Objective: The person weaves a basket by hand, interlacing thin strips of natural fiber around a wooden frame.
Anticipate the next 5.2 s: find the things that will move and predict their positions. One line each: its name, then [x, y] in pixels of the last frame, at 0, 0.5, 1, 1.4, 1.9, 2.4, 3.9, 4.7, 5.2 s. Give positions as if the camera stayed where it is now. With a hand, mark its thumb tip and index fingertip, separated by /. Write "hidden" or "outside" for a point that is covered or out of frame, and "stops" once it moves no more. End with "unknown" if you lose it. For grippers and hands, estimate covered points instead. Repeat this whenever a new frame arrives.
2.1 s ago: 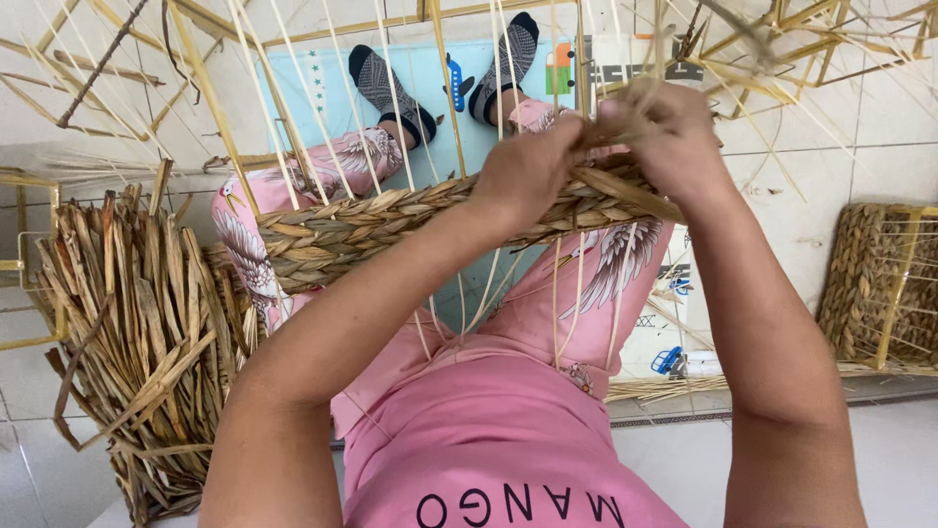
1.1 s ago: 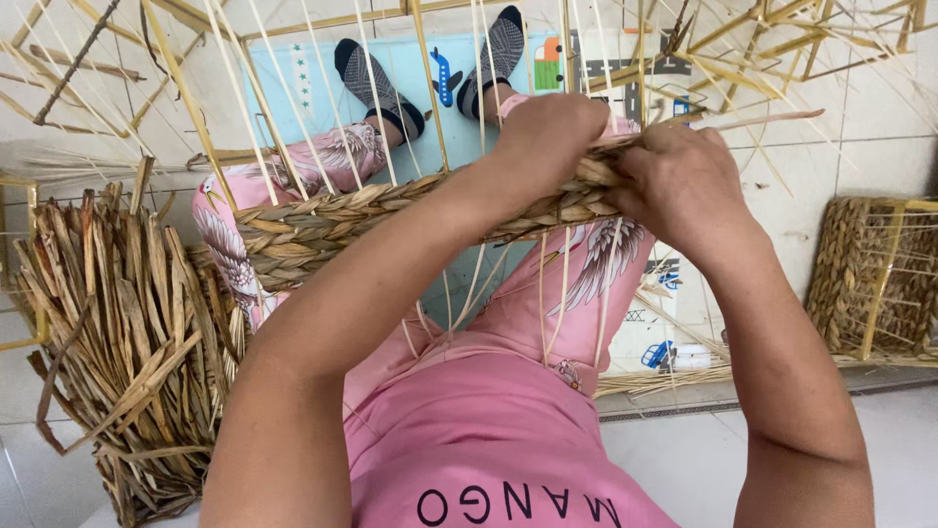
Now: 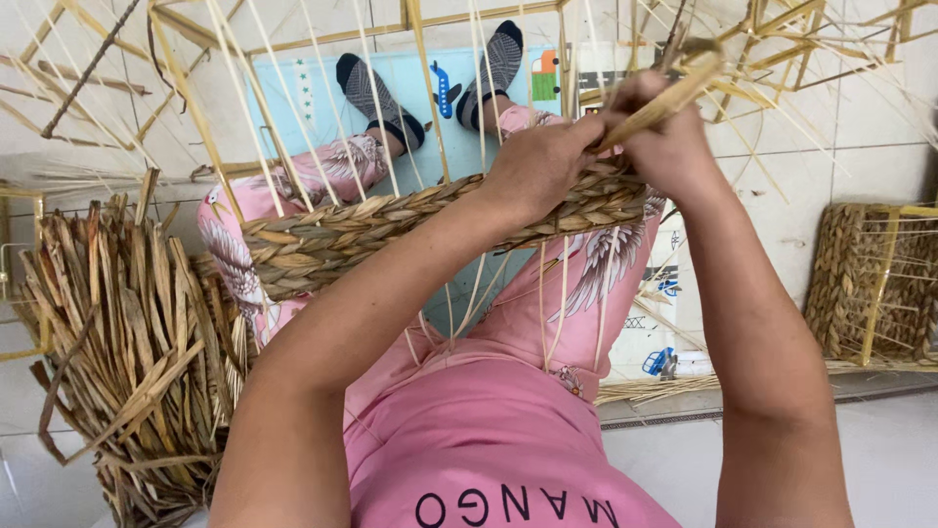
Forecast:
dried fiber weaving strand: [660, 103] [656, 116] [654, 163] [745, 172] [760, 180] [697, 81] [647, 202] [665, 95] [630, 66]
left hand: [592, 153]/[591, 140] [585, 147]/[585, 130] [593, 144]/[582, 147] [595, 140]/[603, 129] [597, 139]/[607, 137] [608, 145]/[607, 136] [614, 133]/[612, 117] [617, 133]/[607, 123] [606, 132]/[601, 120]
right hand: [606, 122]/[615, 114] [679, 119]/[663, 71] [658, 162]/[668, 157] [647, 191]/[657, 149] [655, 166]/[661, 155] [637, 165]/[635, 157] [644, 158]/[654, 154] [647, 129]/[643, 130] [621, 82]/[629, 70]

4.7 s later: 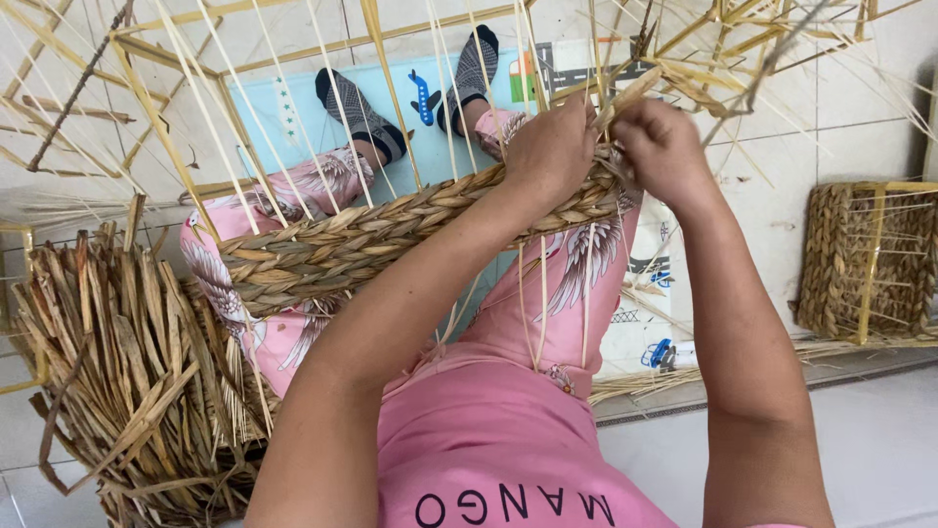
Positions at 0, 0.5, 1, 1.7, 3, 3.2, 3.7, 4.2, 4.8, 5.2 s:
dried fiber weaving strand: [638, 91] [600, 65] [592, 55] [620, 84] [668, 71] [617, 149] [523, 292] [517, 295] [519, 295] [587, 245]
left hand: [592, 131]/[582, 122] [582, 131]/[577, 120] [584, 131]/[586, 133] [593, 137]/[593, 134] [595, 53]/[572, 73] [590, 75]/[584, 90] [573, 147]/[580, 138] [592, 131]/[587, 125] [584, 113]/[563, 74] [619, 126]/[588, 94]
right hand: [623, 125]/[620, 127] [593, 81]/[600, 69] [624, 115]/[619, 111] [640, 112]/[637, 94] outside [528, 162]/[494, 119] [623, 145]/[625, 140] [595, 119]/[593, 120] [605, 105]/[609, 100] [615, 111]/[616, 114]

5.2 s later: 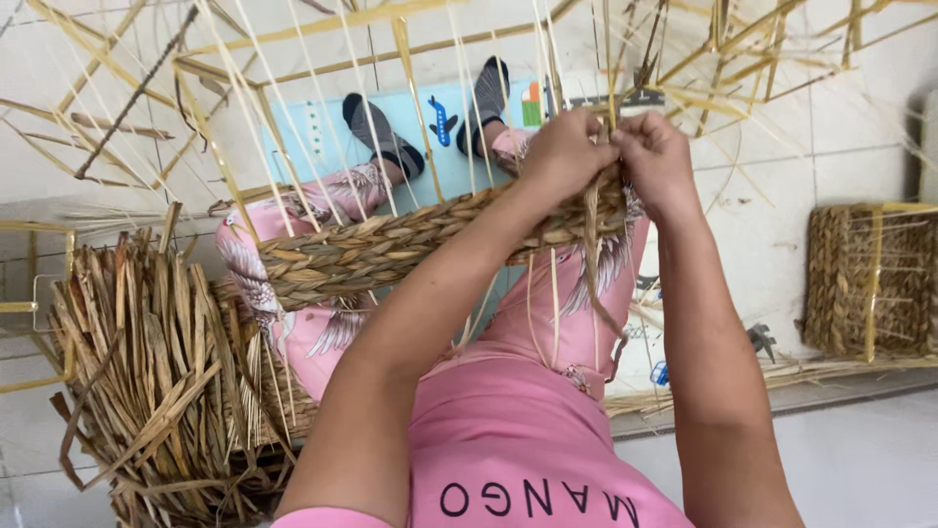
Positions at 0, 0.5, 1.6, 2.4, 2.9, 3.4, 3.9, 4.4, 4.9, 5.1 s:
partly woven basket on yellow frame: [434, 208] [459, 207] [442, 94] [450, 232] [449, 236] [460, 234] [459, 249] [434, 242] [428, 244] [426, 241]
dried fiber weaving strand: [592, 257] [628, 291] [581, 333] [520, 282] [527, 283] [531, 285] [543, 292] [490, 331] [569, 276] [583, 299]
left hand: [621, 145]/[592, 117] [530, 212]/[530, 162] [283, 139]/[202, 98] [313, 220]/[268, 188] [314, 215]/[262, 174] [325, 154]/[282, 126] [318, 262]/[300, 257] [557, 228]/[576, 200] [560, 278]/[551, 275] [566, 230]/[559, 205]
right hand: [617, 133]/[618, 136] [662, 152]/[663, 146] [627, 104]/[629, 97] [598, 202]/[604, 199] [607, 215]/[600, 209] [612, 222]/[605, 216] [617, 212]/[610, 206] [597, 211]/[593, 200] [579, 225]/[584, 219] [586, 229]/[589, 224]

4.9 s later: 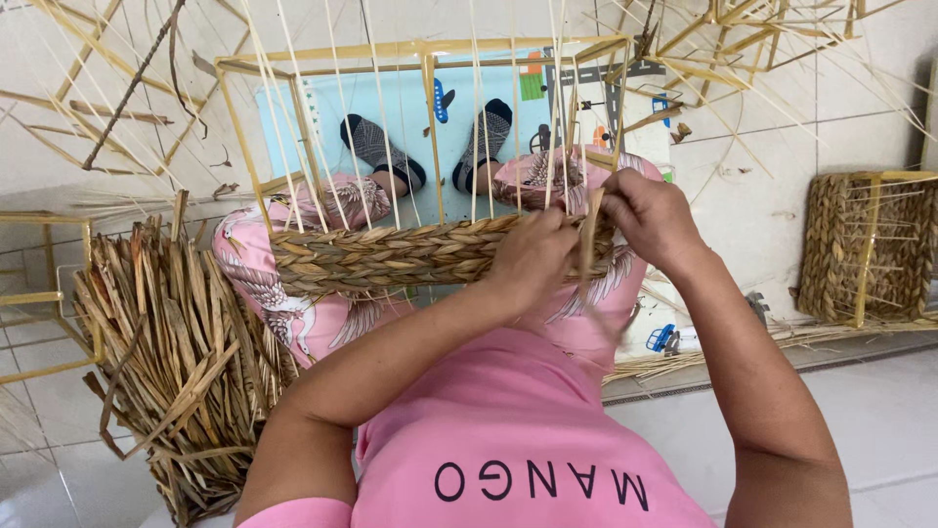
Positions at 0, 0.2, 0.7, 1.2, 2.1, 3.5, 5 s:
partly woven basket on yellow frame: [444, 216] [442, 212] [445, 212] [443, 214] [450, 215] [445, 212] [468, 191]
dried fiber weaving strand: [589, 249] [603, 272] [532, 150] [391, 146] [397, 139] hidden hidden
left hand: [580, 251]/[571, 248] [589, 201]/[581, 175] [524, 169]/[501, 101] [577, 213]/[553, 185] [526, 242]/[534, 211] [448, 303]/[444, 300] [260, 259]/[252, 245]
right hand: [602, 197]/[607, 190] [609, 201]/[612, 195] [596, 203]/[595, 194] [590, 188]/[591, 186] [570, 198]/[584, 197] [579, 193]/[578, 189] [599, 172]/[597, 170]

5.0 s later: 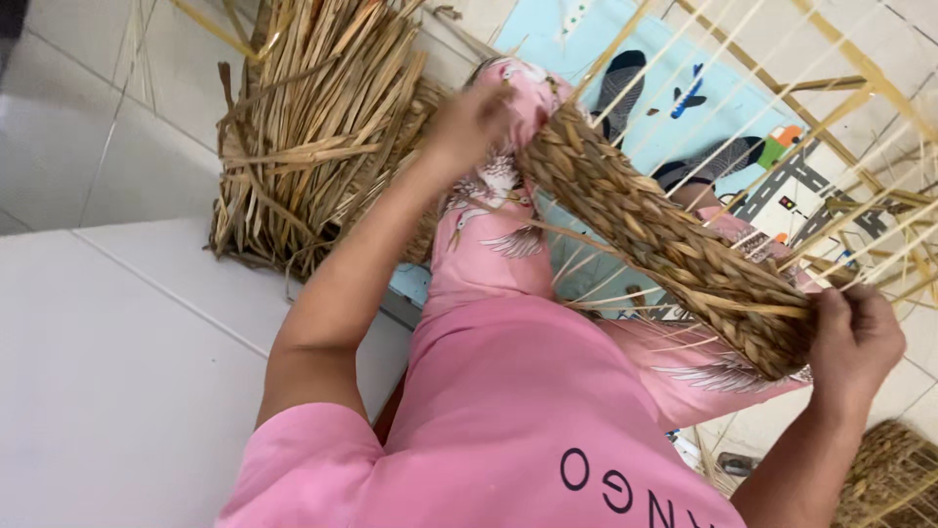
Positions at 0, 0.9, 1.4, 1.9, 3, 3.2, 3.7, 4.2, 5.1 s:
partly woven basket on yellow frame: [689, 208] [706, 223] [735, 214] [707, 217] [697, 215] [700, 213] [717, 218] [713, 213] [710, 214]
long flat dried fiber strip: [491, 125] [520, 77] [789, 260] [653, 245] [778, 284] [794, 283] [776, 200] [764, 187] [730, 144]
left hand: [511, 113]/[511, 93] [507, 101]/[508, 86] [748, 234]/[760, 229] [802, 305]/[805, 292] [809, 278]/[839, 263] [771, 264]/[772, 253] [738, 142]/[749, 106] [850, 278]/[861, 251] [766, 279]/[779, 268]
right hand: [834, 302]/[832, 297] [871, 302]/[879, 292] [852, 312]/[852, 296] [854, 294]/[857, 283] [822, 288]/[821, 293] [849, 288]/[852, 293] [812, 284]/[821, 283] [815, 299]/[827, 296] [819, 276]/[820, 270]

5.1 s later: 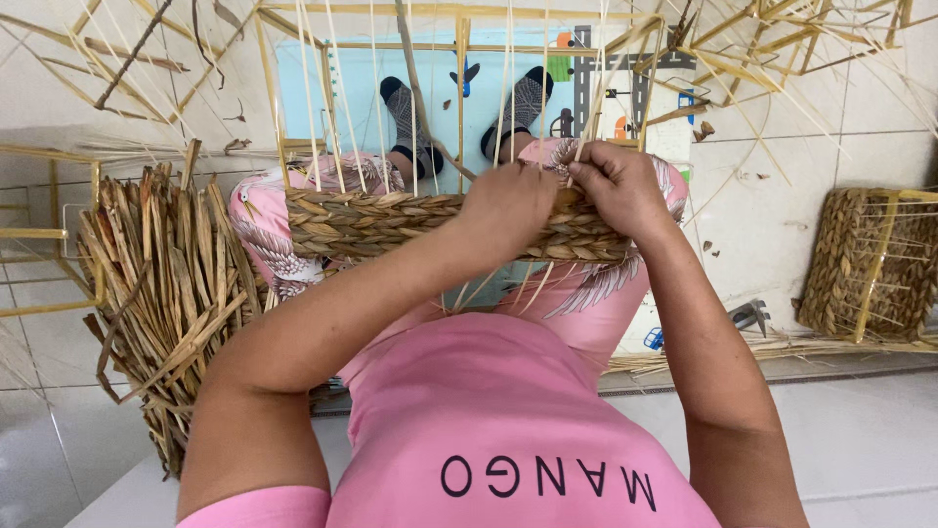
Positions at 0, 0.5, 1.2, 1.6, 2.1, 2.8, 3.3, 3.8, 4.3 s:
long flat dried fiber strip: [425, 132] [398, 208] [427, 150] [433, 163] [384, 198] [390, 199] [395, 199] [365, 186] [474, 92]
left hand: [536, 204]/[538, 188] [509, 182]/[526, 156] [519, 219]/[520, 215] [523, 130]/[518, 150] [513, 185]/[514, 147] [504, 199]/[512, 180] [492, 179]/[492, 177] [466, 224]/[462, 206] [433, 207]/[442, 198]
right hand: [573, 169]/[573, 164] [548, 187]/[555, 175] [556, 179]/[567, 171] [560, 183]/[567, 173] [539, 191]/[543, 181] [543, 165]/[546, 171] [519, 194]/[525, 182] [521, 183]/[528, 178] [527, 183]/[530, 178]

